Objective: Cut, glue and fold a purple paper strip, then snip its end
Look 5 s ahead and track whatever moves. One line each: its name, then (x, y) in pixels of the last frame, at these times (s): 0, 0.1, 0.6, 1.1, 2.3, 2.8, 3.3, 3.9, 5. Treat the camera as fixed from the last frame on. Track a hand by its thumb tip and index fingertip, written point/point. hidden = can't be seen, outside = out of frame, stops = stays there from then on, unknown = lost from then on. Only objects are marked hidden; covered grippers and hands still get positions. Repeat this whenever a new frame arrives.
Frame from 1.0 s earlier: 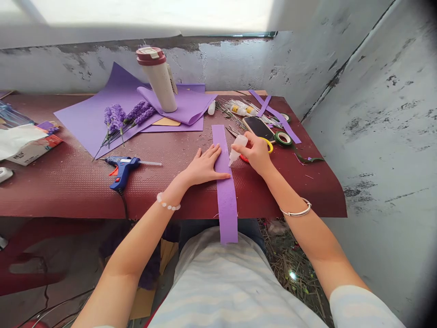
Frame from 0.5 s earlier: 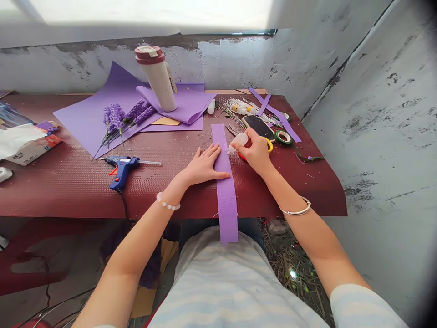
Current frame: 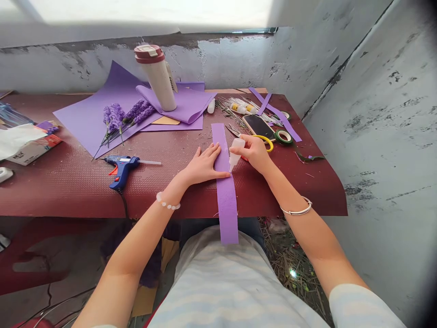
small white glue bottle: (236, 152) (237, 149) (239, 147) (250, 148) (247, 154) (247, 151) (243, 141) (242, 147) (242, 156)
left hand: (231, 174)/(222, 147) (230, 174)/(222, 147) (230, 174)/(223, 147) (228, 185)/(226, 162) unknown
right hand: (229, 148)/(243, 150) (230, 146)/(244, 148) (231, 143)/(246, 145) (248, 146)/(253, 145) (245, 151)/(247, 150) (243, 150)/(245, 146) (238, 139)/(244, 138) (237, 146)/(243, 146) (237, 155)/(239, 152)

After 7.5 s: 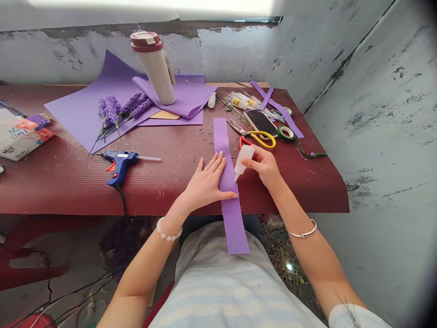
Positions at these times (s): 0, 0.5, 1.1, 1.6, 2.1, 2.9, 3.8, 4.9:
small white glue bottle: (244, 160) (247, 153) (245, 158) (246, 155) (256, 146) (254, 165) (257, 168) (254, 180)
left hand: (236, 195)/(226, 158) (236, 196)/(225, 158) (237, 194)/(229, 158) (237, 195)/(227, 159) (224, 174)/(225, 160) (218, 213)/(226, 187) (221, 202)/(231, 185) (218, 202)/(230, 185)
right hand: (238, 160)/(241, 157) (239, 157)/(246, 154) (240, 158)/(246, 157) (238, 157)/(245, 155) (254, 150)/(256, 144) (253, 167)/(252, 158) (255, 166)/(256, 165) (251, 178)/(251, 176)

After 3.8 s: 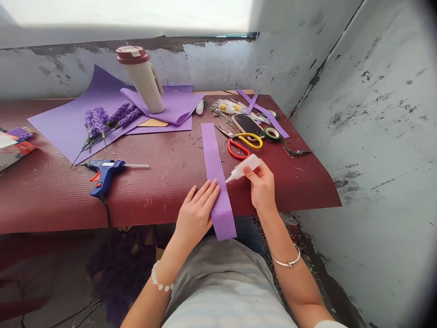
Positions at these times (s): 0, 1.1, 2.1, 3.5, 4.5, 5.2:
small white glue bottle: (244, 168) (241, 180) (243, 174) (242, 180) (242, 186) (244, 177)
right hand: (241, 165)/(243, 165) (238, 177)/(239, 177) (237, 175)/(240, 173) (238, 181)/(240, 178) (239, 186)/(241, 186) (240, 178)/(243, 176)

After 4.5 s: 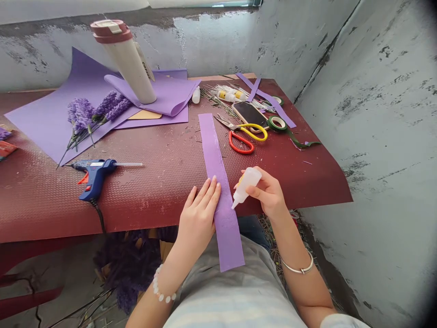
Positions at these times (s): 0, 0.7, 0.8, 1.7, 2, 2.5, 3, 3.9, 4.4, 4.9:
small white glue bottle: (247, 185) (250, 175) (249, 178) (258, 193) (261, 201) (260, 201) (256, 203) (253, 200) (254, 209) (265, 234)
left hand: (212, 205)/(221, 185) (211, 205)/(223, 184) (212, 205)/(223, 183) (213, 207)/(221, 185) (218, 210)/(220, 184) (219, 212)/(218, 185) (219, 212)/(219, 185) (219, 211)/(220, 184) (218, 210)/(220, 184) (223, 217)/(220, 185)
right hand: (244, 186)/(245, 185) (245, 177)/(248, 173) (245, 180)/(246, 176) (258, 192)/(255, 186) (262, 199)/(260, 196) (259, 199)/(261, 199) (255, 200)/(257, 200) (245, 202)/(251, 198) (246, 213)/(251, 208) (259, 237)/(261, 230)

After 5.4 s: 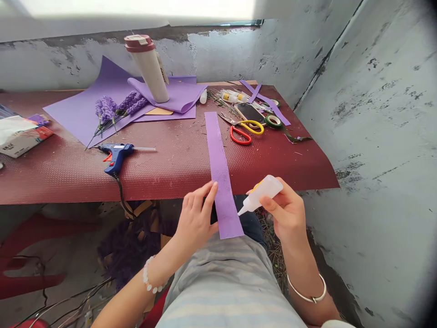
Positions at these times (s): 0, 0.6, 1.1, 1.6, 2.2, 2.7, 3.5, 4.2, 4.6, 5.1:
small white glue bottle: (261, 194) (259, 204) (262, 221) (261, 222) (260, 222) (257, 215) (250, 202) (244, 185) (241, 178) (242, 195)
left hand: (219, 211)/(217, 182) (228, 217)/(231, 211) (238, 233)/(237, 218) (235, 233)/(233, 208) (234, 235)/(231, 206) (233, 236)/(227, 200) (232, 236)/(226, 201) stops
right hand: (259, 193)/(258, 192) (255, 206)/(257, 203) (254, 223)/(260, 221) (253, 224)/(258, 224) (251, 224)/(256, 222) (247, 218)/(253, 217) (241, 204)/(248, 203) (234, 185)/(244, 187) (232, 178)/(242, 181) (234, 195)/(243, 198)

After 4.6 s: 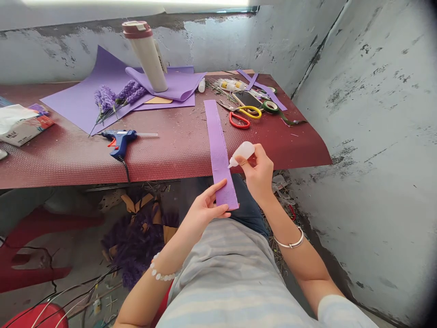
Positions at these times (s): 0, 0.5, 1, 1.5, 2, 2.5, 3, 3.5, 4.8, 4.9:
wide purple paper strip: (219, 153) (219, 153) (219, 153) (219, 154) (219, 153) (218, 153) (218, 154) (218, 154) (219, 144) (218, 142)
small white glue bottle: (242, 154) (243, 168) (249, 178) (249, 188) (247, 182) (245, 168) (242, 168) (246, 185) (264, 134) (264, 131)
left hand: (232, 206)/(226, 180) (233, 205)/(226, 180) (233, 205)/(227, 180) (233, 205)/(226, 180) (232, 205)/(226, 180) (232, 204)/(226, 180) (231, 206)/(225, 181) (231, 206)/(225, 181) (230, 206)/(228, 169) (226, 188)/(227, 165)
right hand: (233, 154)/(243, 157) (236, 168)/(244, 171) (241, 180)/(249, 182) (242, 190)/(249, 193) (240, 184)/(247, 186) (237, 171)/(244, 171) (234, 169)/(243, 171) (238, 188)/(246, 189) (261, 132)/(263, 133) (263, 125)/(262, 127)

